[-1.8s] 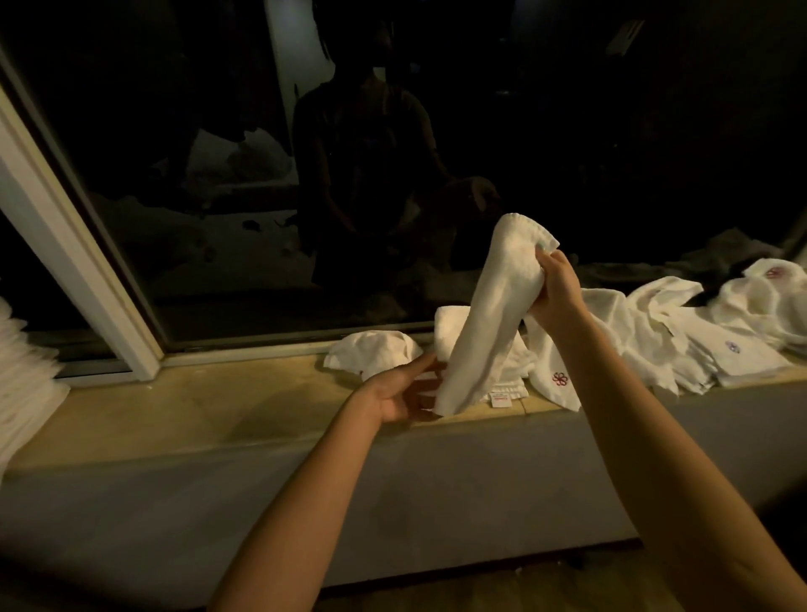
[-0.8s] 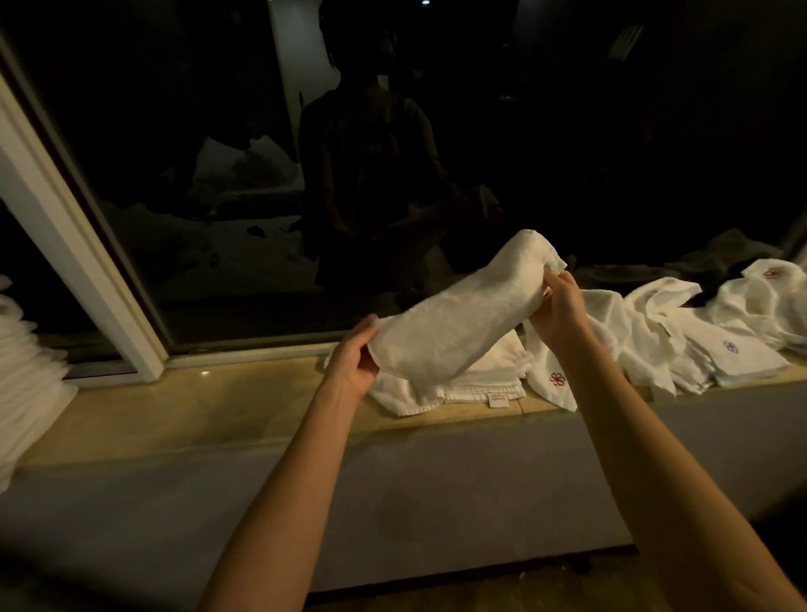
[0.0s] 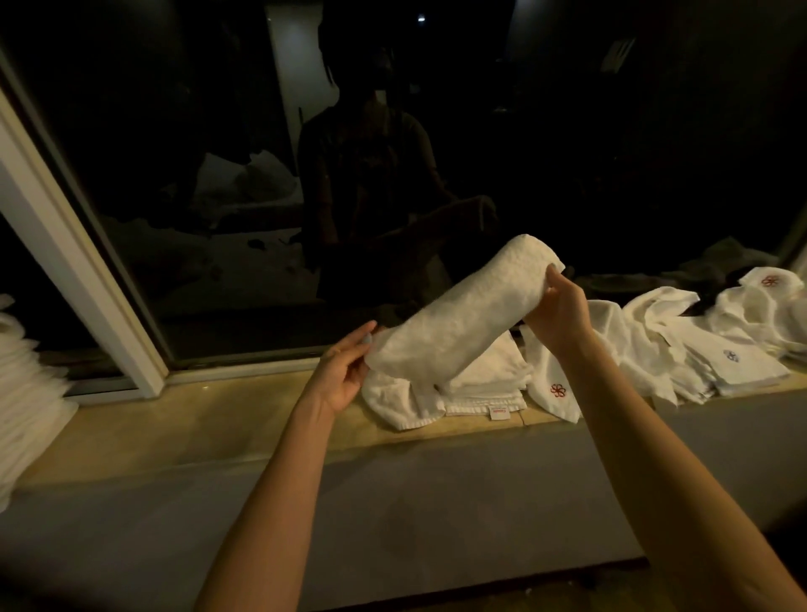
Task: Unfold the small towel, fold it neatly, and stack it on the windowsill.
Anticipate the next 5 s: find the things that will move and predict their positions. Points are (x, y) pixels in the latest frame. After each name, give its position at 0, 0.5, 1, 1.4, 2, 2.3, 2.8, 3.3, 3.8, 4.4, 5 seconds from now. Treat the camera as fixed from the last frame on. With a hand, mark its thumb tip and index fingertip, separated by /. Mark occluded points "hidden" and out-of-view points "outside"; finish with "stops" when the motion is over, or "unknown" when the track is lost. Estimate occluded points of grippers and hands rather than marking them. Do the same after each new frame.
plain white small towel: (464, 315) (466, 319) (466, 314) (459, 318) (474, 318) (486, 286) (504, 263) (485, 367) (473, 370) (480, 340) (487, 349)
left hand: (371, 341)/(375, 324) (406, 366)/(411, 363) (404, 351)/(410, 346) (403, 340)/(407, 337) (451, 258)/(456, 253) (450, 214)/(451, 206) (459, 243)/(465, 229) (449, 351)/(449, 343) (437, 350)/(432, 359) (447, 313)/(442, 318) (393, 332)/(386, 330)
right hand: (548, 268)/(522, 270) (531, 262)/(512, 259) (523, 253)/(514, 254) (522, 253)/(513, 251) (508, 250)/(498, 253) (520, 213)/(509, 215) (534, 234)/(516, 227) (509, 339)/(502, 341) (489, 337)/(491, 336) (498, 313)/(501, 318) (465, 313)/(471, 303)

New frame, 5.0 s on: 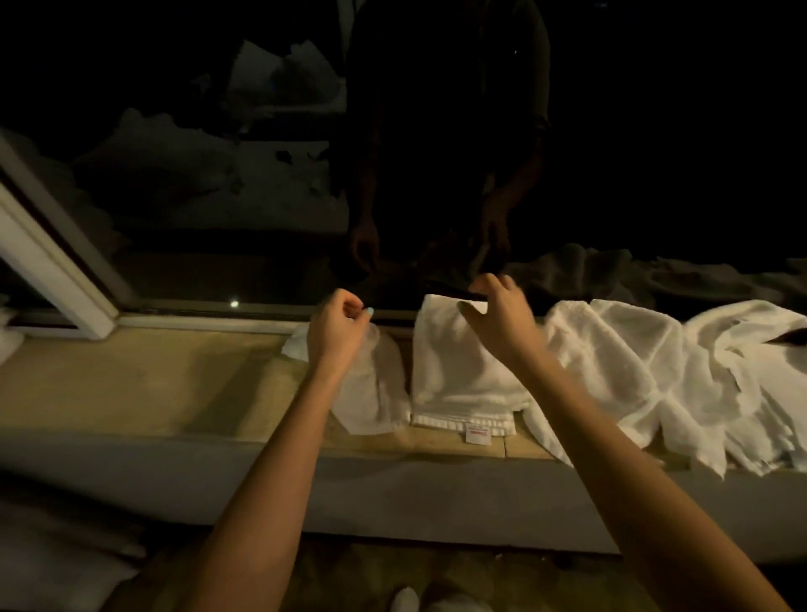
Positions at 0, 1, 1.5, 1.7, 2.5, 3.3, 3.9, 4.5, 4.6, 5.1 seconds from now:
white small towel with blue flower: (366, 379) (352, 366) (387, 357) (475, 438) outside outside outside outside outside outside
left hand: (368, 311)/(360, 307) (339, 313)/(345, 309) (299, 213)/(302, 226) (314, 252)/(306, 256) (596, 527)/(609, 540) (633, 584)/(659, 562) (560, 549)/(585, 549) (550, 475)/(615, 499) (579, 470)/(633, 470) (625, 510)/(600, 467)
right hand: (460, 303)/(473, 290) (370, 305)/(366, 312) (432, 280)/(439, 294) (523, 271)/(544, 312) outside/(693, 597) (672, 598)/(664, 611) (657, 571)/(673, 580) (728, 509)/(718, 500) (738, 464)/(734, 457) (729, 408)/(687, 389)

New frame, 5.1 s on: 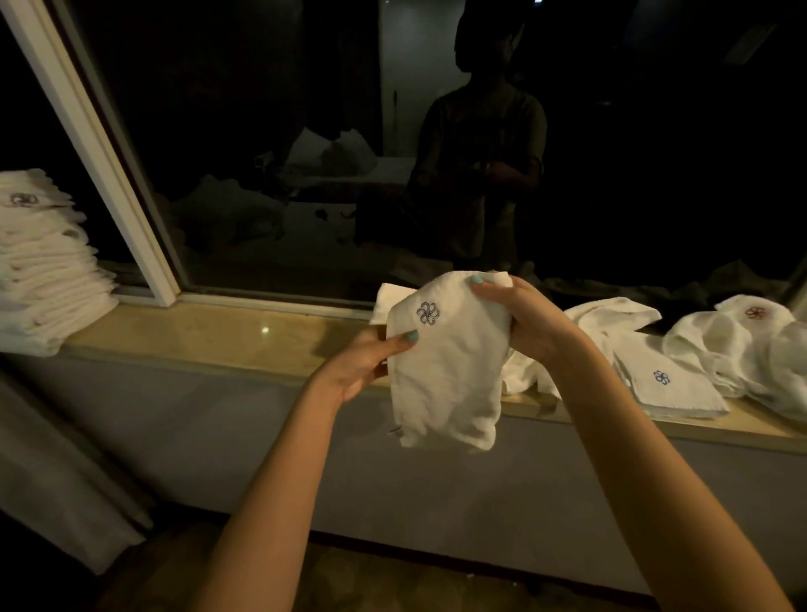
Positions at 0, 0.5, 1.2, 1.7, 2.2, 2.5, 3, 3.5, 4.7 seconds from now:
white small towel with blue flower: (449, 360) (438, 359) (404, 218) (412, 317) (412, 329) (415, 336) (414, 343) (418, 351) (419, 342)
left hand: (422, 339)/(424, 331) (435, 325)/(428, 312) (395, 171)/(401, 170) (386, 321)/(393, 309) (392, 327)/(395, 336) (389, 305)/(389, 316) (384, 312)/(382, 313) (458, 311)/(437, 306) (440, 311)/(415, 305)
right hand: (466, 282)/(460, 282) (468, 263)/(462, 267) (431, 167)/(423, 168) (435, 317)/(435, 316) (424, 331)/(420, 330) (431, 341)/(429, 337) (430, 367)/(424, 366) (438, 375)/(436, 376) (434, 353)/(432, 362)

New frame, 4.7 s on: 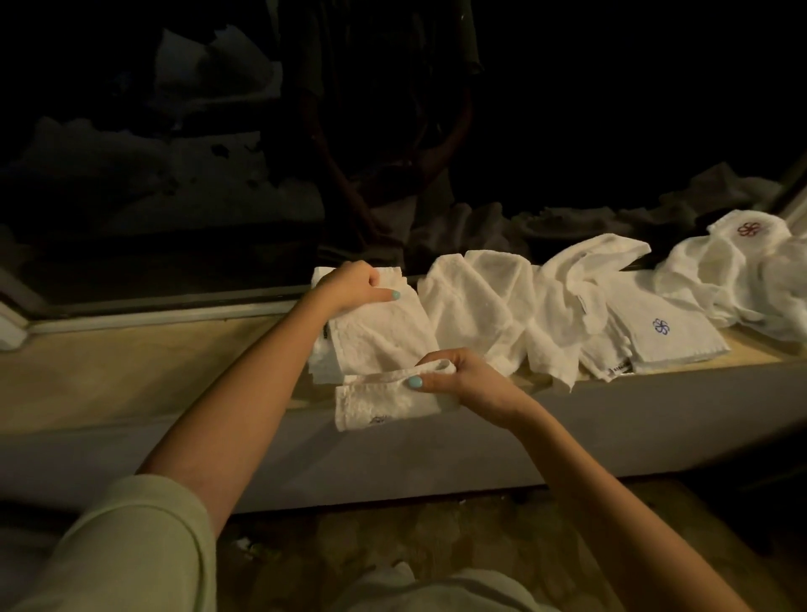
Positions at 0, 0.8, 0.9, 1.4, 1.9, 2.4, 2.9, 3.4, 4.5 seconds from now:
white small towel with blue flower: (385, 351) (382, 337) (383, 334) (397, 342) (391, 339) (383, 333) (384, 327) (371, 305) (351, 321)
left hand: (400, 295)/(367, 293) (336, 297)/(343, 290) (331, 292)/(344, 288) (352, 300)/(338, 306) (348, 309)/(346, 277) (341, 309)/(357, 308) (355, 312)/(356, 294) (339, 299)/(329, 264) (445, 302)/(447, 285)
right hand: (410, 377)/(409, 382) (367, 289)/(360, 291) (361, 281)/(354, 284) (390, 292)/(393, 285) (403, 313)/(422, 311) (409, 352)/(413, 356) (400, 332)/(404, 283) (375, 301)/(381, 267) (486, 303)/(492, 311)

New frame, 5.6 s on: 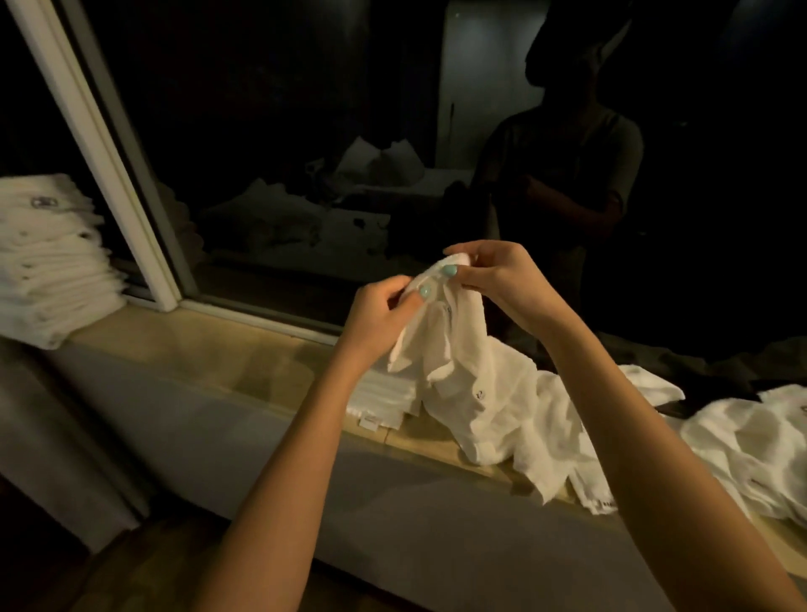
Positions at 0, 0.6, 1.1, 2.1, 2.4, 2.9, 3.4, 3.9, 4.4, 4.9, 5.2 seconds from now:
white small towel with red flower: (454, 347) (384, 326) (345, 373) (349, 385) (345, 392) (342, 391) (325, 397) (332, 423) (329, 451) (331, 412) (296, 404)
left hand: (423, 290)/(416, 309) (323, 227)/(333, 227) (280, 294)/(289, 270) (344, 334)/(336, 315) (336, 325)/(330, 321) (312, 340)/(320, 329) (290, 318)/(277, 345) (292, 358)/(288, 359) (295, 356)/(287, 358) (291, 327)/(292, 312) (302, 308)/(297, 287)
right hand: (448, 265)/(445, 254) (408, 214)/(410, 226) (381, 274)/(379, 287) (357, 307)/(352, 316) (343, 293)/(359, 311) (343, 291)/(357, 323) (341, 321)/(361, 323) (342, 350)/(357, 354) (356, 376)/(381, 381) (350, 342)/(359, 347) (299, 325)/(319, 334)

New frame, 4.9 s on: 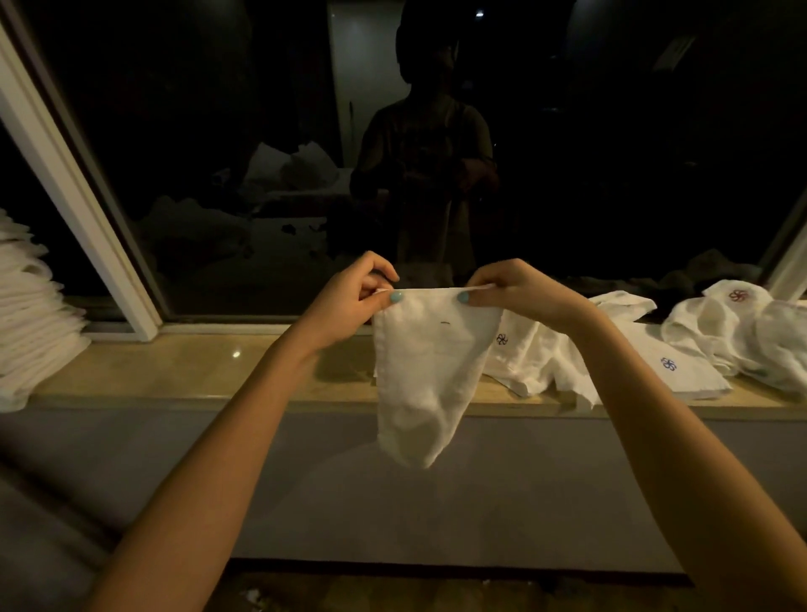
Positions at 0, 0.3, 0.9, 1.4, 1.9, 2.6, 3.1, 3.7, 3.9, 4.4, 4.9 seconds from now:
white small towel with red flower: (430, 368) (400, 367) (440, 346) (453, 346) (466, 328) (473, 325) (433, 321) (426, 320) stops
left hand: (399, 293)/(397, 279) (413, 271)/(409, 252) (411, 383)/(410, 371) (360, 345)/(359, 336) (389, 317)/(394, 296) (410, 329)/(407, 299) (388, 296)/(396, 301) (389, 299)/(396, 304) (397, 299)/(400, 305) (396, 304)/(398, 306) (390, 310)/(402, 294)
right hand: (457, 295)/(459, 300) (412, 287)/(427, 293) (453, 267)/(460, 270) (529, 294)/(531, 293) (542, 294)/(526, 291) (538, 337)/(525, 297) (432, 309)/(428, 266) (392, 322)/(400, 295) (405, 304)/(412, 286) (448, 297)/(455, 283) (441, 310)/(440, 296)

